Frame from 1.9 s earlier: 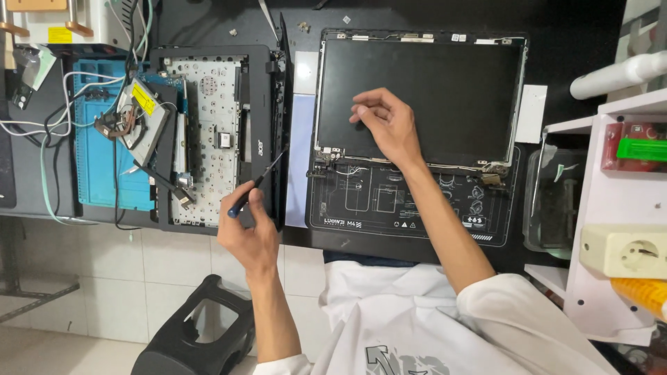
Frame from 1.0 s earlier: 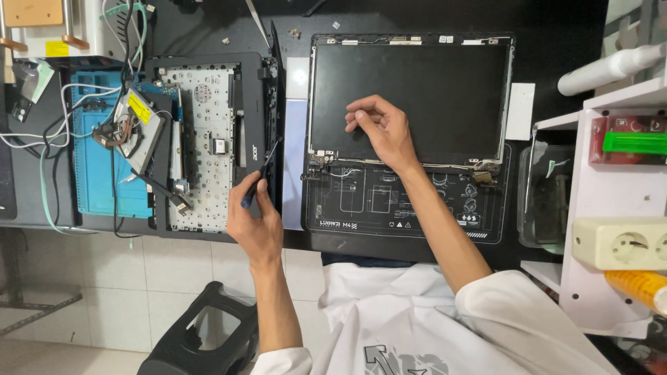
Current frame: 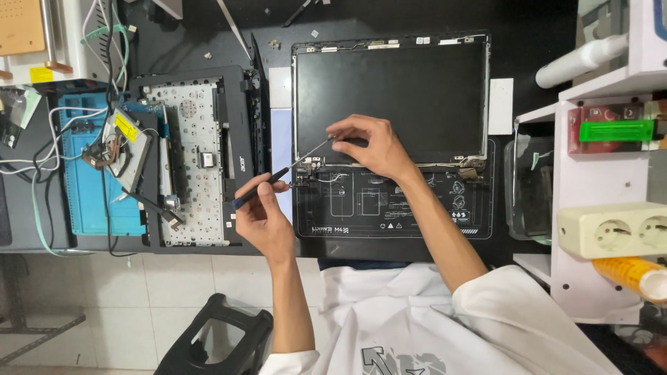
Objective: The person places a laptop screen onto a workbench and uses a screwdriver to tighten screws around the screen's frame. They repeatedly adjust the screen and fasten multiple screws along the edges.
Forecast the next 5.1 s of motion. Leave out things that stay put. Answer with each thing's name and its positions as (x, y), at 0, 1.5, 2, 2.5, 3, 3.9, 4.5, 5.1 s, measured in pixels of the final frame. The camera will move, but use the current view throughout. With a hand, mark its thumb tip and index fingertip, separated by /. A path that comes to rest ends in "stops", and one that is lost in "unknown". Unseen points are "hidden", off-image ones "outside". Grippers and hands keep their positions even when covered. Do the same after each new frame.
blue-handled screwdriver: (282, 173) (318, 158) (332, 151) (323, 138) (335, 140) (364, 139) (337, 150) (296, 172)
left hand: (265, 183)/(265, 177) (299, 166)/(302, 159) (310, 156)/(317, 151) (289, 136)/(302, 138) (309, 138)/(317, 137) (359, 145)/(361, 133) (328, 153)/(324, 150) (292, 172)/(284, 176)
right hand: (335, 147)/(329, 131) (385, 142)/(389, 119) (392, 132)/(393, 126) (398, 130)/(397, 126) (396, 135)/(395, 129) (396, 137)/(394, 122) (392, 146)/(391, 125) (392, 136)/(390, 122)

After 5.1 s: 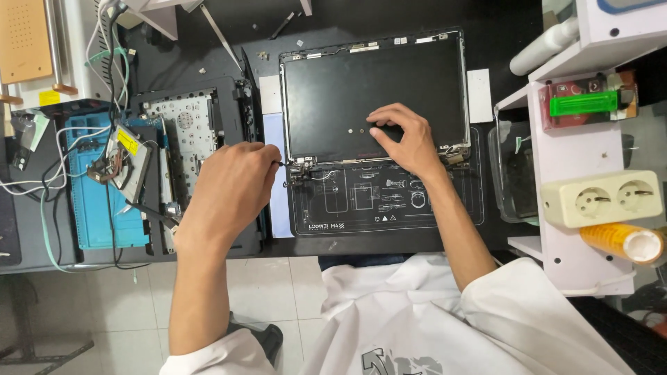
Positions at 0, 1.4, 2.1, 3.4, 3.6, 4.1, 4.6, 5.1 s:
blue-handled screwdriver: (279, 164) hidden hidden (286, 166) (277, 165) (311, 154) (319, 150) (323, 142)
left hand: (275, 164)/(268, 168) (270, 174)/(274, 161) (282, 171)/(285, 160) (264, 174)/(265, 174) (267, 172)/(263, 171) (302, 159)/(292, 164) (310, 154)/(300, 160) (317, 145)/(305, 153)

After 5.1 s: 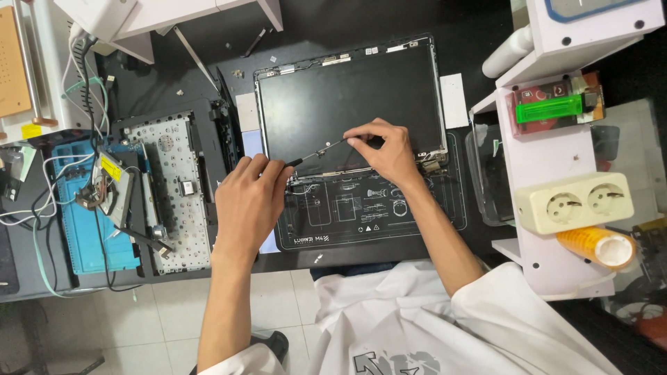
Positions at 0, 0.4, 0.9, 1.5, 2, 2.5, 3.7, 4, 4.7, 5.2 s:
blue-handled screwdriver: (296, 162) (298, 152) (298, 150) (279, 159) (237, 185) (239, 185) (248, 183) (255, 182) (259, 182) (231, 193)
small dark screw: (344, 139) (347, 131) (347, 131) (330, 140) hidden hidden hidden hidden hidden hidden
left hand: (290, 167)/(278, 174) (291, 157)/(281, 163) (290, 155)/(282, 158) (273, 164)/(267, 160) (224, 201)/(226, 194) (244, 191)/(218, 195) (257, 191)/(226, 184) (230, 200)/(231, 186) (238, 192)/(238, 188) (222, 196)/(214, 198)
right hand: (351, 141)/(347, 133) (355, 134)/(351, 126) (353, 134)/(352, 126) (349, 143)/(349, 123) (343, 148)/(342, 131) (343, 145)/(342, 132) (346, 143)/(345, 133) (347, 142)/(345, 133) (347, 142)/(344, 133) (330, 149)/(330, 143)

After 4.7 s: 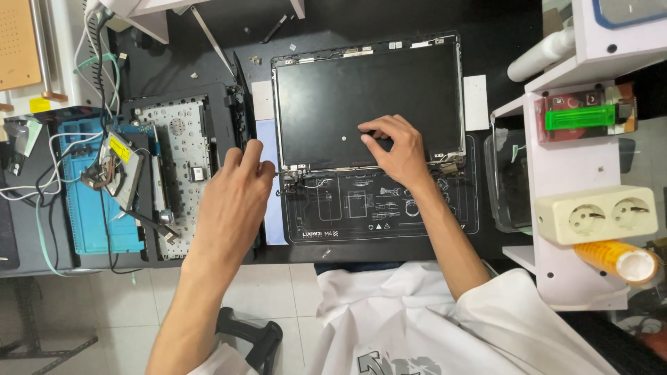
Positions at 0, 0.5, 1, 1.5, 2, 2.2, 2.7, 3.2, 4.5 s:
blue-handled screwdriver: (276, 174) (248, 184) (276, 185) (294, 186) (336, 169) (339, 165) (335, 164) (328, 162) (439, 155)
small silver screw: (343, 138) (344, 138) (359, 139) (375, 140) (393, 141) (393, 142) (388, 149) hidden hidden
left hand: (254, 183)/(254, 179) (239, 186)/(231, 188) (269, 190)/(264, 189) (284, 195)/(280, 192) (326, 176)/(322, 170) (326, 173)/(323, 166) (321, 170)/(318, 160) (315, 169)/(311, 165) (429, 162)/(429, 168)
right hand: (365, 137)/(363, 127) (347, 143)/(348, 137) (345, 142)/(345, 138) (365, 140)/(365, 140) (409, 135)/(407, 136) (410, 136)/(407, 139) (400, 145)/(394, 144) (456, 158)/(466, 147) (441, 180)/(460, 163)

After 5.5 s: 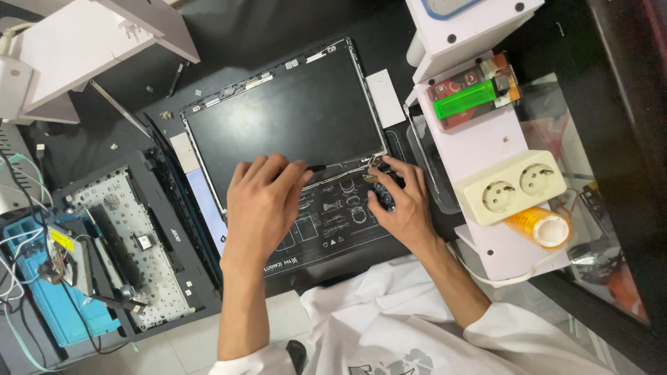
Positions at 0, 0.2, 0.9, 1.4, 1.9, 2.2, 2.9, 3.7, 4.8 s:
blue-handled screwdriver: (317, 169) (329, 165) hidden hidden hidden hidden hidden (341, 160) (213, 184)
left hand: (308, 172)/(303, 169) (317, 173)/(316, 166) (355, 177)/(359, 156) (375, 185)/(372, 173) (363, 182)/(363, 168) (372, 180)/(365, 173) (369, 184)/(367, 175) (334, 162)/(328, 157) (202, 206)/(202, 193)
right hand: (372, 193)/(371, 170) (372, 192)/(373, 169) (374, 194)/(377, 169) (384, 186)/(380, 172) (383, 188)/(377, 168) (384, 188)/(378, 171) (378, 188)/(381, 165) (383, 185)/(381, 168) (389, 169)/(386, 149)

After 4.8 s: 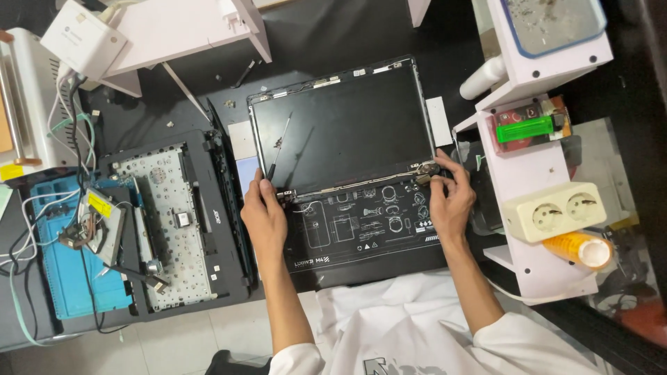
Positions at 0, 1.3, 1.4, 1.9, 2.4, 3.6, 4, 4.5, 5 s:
blue-handled screwdriver: (274, 164) (264, 175) (264, 175) (265, 178) (265, 180) (207, 242) (229, 253) (248, 240) (277, 220)
left hand: (262, 181)/(259, 171) (258, 191)/(254, 175) (258, 192)/(255, 174) (259, 195)/(255, 177) (260, 196)/(255, 178) (209, 257)/(200, 250) (233, 255)/(226, 250) (235, 254)/(235, 246) (262, 231)/(267, 225)
right hand: (437, 178)/(437, 160) (333, 155)/(336, 152) (333, 156)/(337, 152) (331, 154)/(334, 151) (333, 161)/(331, 153) (257, 182)/(258, 180) (262, 179)/(255, 169) (298, 181)/(290, 166) (327, 176)/(320, 169)

